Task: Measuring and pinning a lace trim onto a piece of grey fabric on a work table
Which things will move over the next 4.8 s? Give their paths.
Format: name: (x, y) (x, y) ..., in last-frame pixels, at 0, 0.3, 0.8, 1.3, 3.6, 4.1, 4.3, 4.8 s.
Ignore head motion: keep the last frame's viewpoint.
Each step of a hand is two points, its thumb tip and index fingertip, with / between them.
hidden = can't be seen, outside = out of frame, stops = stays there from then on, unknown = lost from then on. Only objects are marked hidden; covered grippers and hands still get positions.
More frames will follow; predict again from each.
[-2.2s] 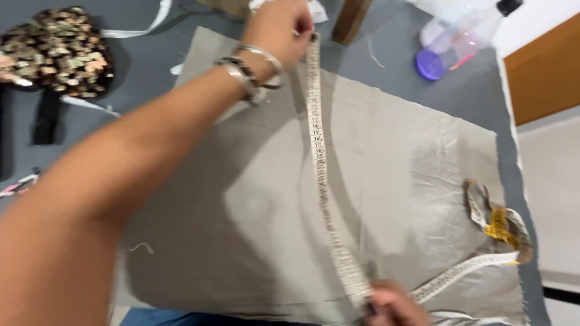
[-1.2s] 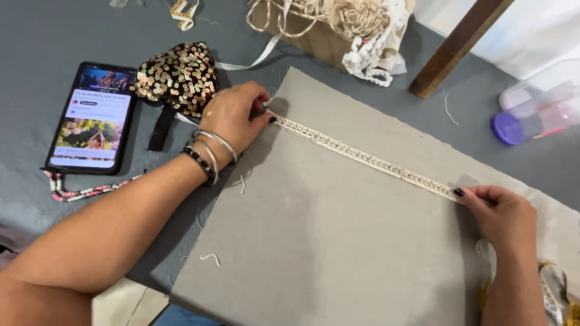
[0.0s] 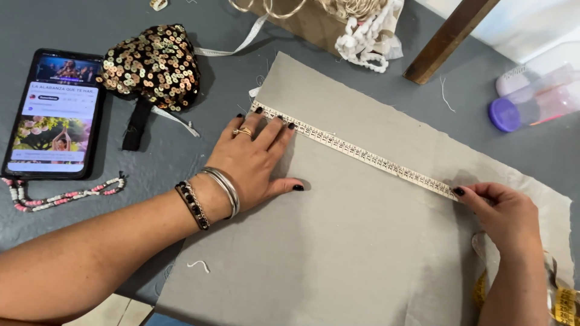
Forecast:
white and yellow measuring tape: (381, 163) (380, 163) (382, 164) (396, 169) (391, 174) (380, 173) (376, 172) (414, 175)
right hand: (460, 192)/(461, 196) (455, 192)/(458, 194) (454, 191)/(458, 193) (460, 192)/(460, 194) (565, 238)/(578, 235) (569, 237)/outside (569, 238)/outside (578, 239)/outside

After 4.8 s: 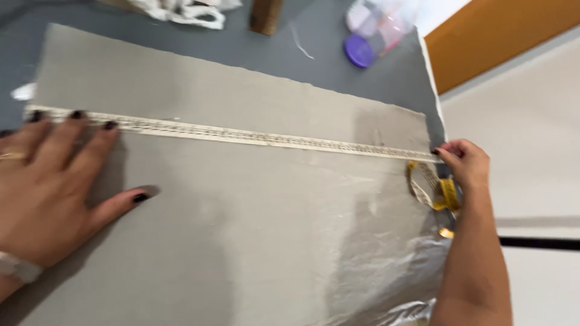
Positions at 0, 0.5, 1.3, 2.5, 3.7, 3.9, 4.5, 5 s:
white and yellow measuring tape: (290, 142) (273, 149) (276, 145) (277, 142) (266, 139) (264, 139) (269, 142) (244, 142)
left hand: (143, 196)/(110, 127) (146, 196)/(104, 129) (139, 194)/(103, 129) (295, 211)/(279, 157) (289, 207)/(278, 153) (289, 206)/(277, 155) (286, 200)/(267, 150) (159, 188)/(123, 131)
right hand: (436, 150)/(442, 149) (469, 95)/(466, 92) (301, 143)/(299, 136) (280, 125)/(276, 120) (282, 132)/(274, 129) (280, 133)/(272, 132) (273, 123)/(273, 118) (273, 126)/(270, 124)

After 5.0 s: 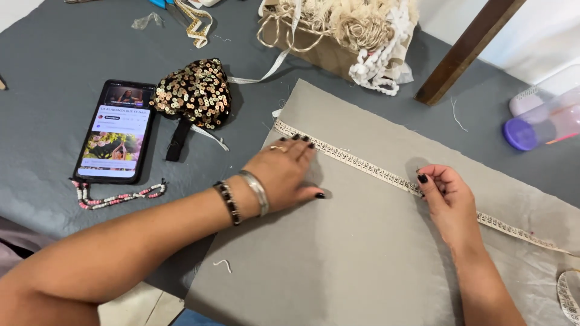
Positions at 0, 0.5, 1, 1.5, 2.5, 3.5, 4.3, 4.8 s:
white and yellow measuring tape: (399, 182) (402, 183) (407, 185) (403, 183) (354, 162) (414, 188) (410, 186) (405, 185)
left hand: (324, 194)/(313, 148) (303, 176)/(289, 138) (347, 210)/(338, 160) (344, 213)/(336, 160) (336, 221)/(329, 157) (339, 216)/(324, 156) stops
right hand: (423, 177)/(421, 175) (421, 179)/(420, 177) (420, 179)/(419, 176) (426, 171)/(424, 170) (361, 154)/(362, 152) (342, 149)/(338, 147) (339, 150)/(336, 147) (337, 148)/(332, 144)

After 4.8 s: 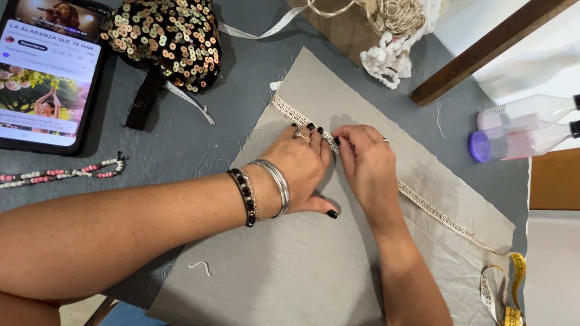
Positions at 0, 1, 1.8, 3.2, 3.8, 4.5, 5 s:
white and yellow measuring tape: (406, 191) (404, 190) (402, 185) (402, 185) (373, 169) (394, 186) (407, 191)
left hand: (332, 213)/(323, 142) (329, 213)/(314, 151) (325, 211)/(314, 151) (323, 211)/(320, 146) (322, 207)/(326, 144) (352, 202)/(344, 148) (366, 238)/(366, 176)
right hand: (340, 141)/(336, 135) (341, 139)/(338, 133) (338, 139)/(333, 133) (336, 131)/(339, 129) (379, 173)/(384, 167) (403, 191)/(406, 187) (419, 188)/(421, 184)

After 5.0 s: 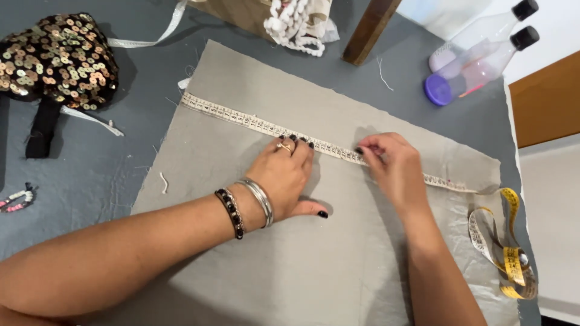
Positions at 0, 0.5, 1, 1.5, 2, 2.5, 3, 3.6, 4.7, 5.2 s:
white and yellow measuring tape: (349, 156) (325, 148) (320, 147) stops
right hand: (361, 149)/(361, 145) (327, 137)/(320, 133) (328, 143)/(319, 139) (326, 144)/(320, 139) (326, 143)/(320, 139) (324, 142)/(319, 138) (324, 142)/(318, 138) (321, 140)/(315, 137) (321, 140)/(328, 131) (316, 138)/(327, 128)

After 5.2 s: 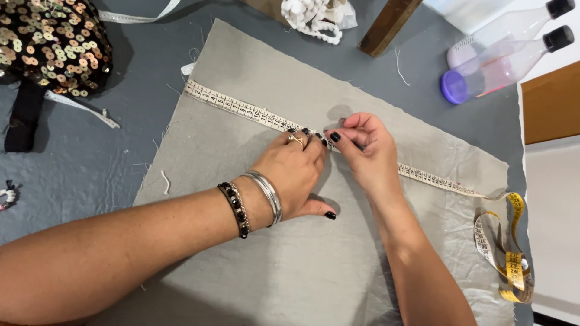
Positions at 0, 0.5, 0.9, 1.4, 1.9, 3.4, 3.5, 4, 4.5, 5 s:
white and yellow measuring tape: (333, 145) (332, 144) (332, 144) (330, 141) (327, 140) (333, 145) (337, 147) (380, 162) stops
left hand: (328, 211)/(319, 150) (326, 211)/(319, 150) (327, 212)/(319, 149) (326, 210)/(319, 149) (326, 203)/(320, 148) (327, 178)/(315, 149) (318, 152)/(309, 150) (304, 128)/(309, 130) (309, 140)/(299, 127) (300, 133)/(298, 123)
right hand: (331, 134)/(344, 124) (335, 134)/(342, 122) (335, 135)/(340, 123) (335, 141)/(344, 124) (332, 143)/(340, 126) (343, 151)/(350, 143) (349, 153)/(356, 146) (397, 170)/(405, 162) (401, 173)/(406, 166) (404, 174)/(409, 164)

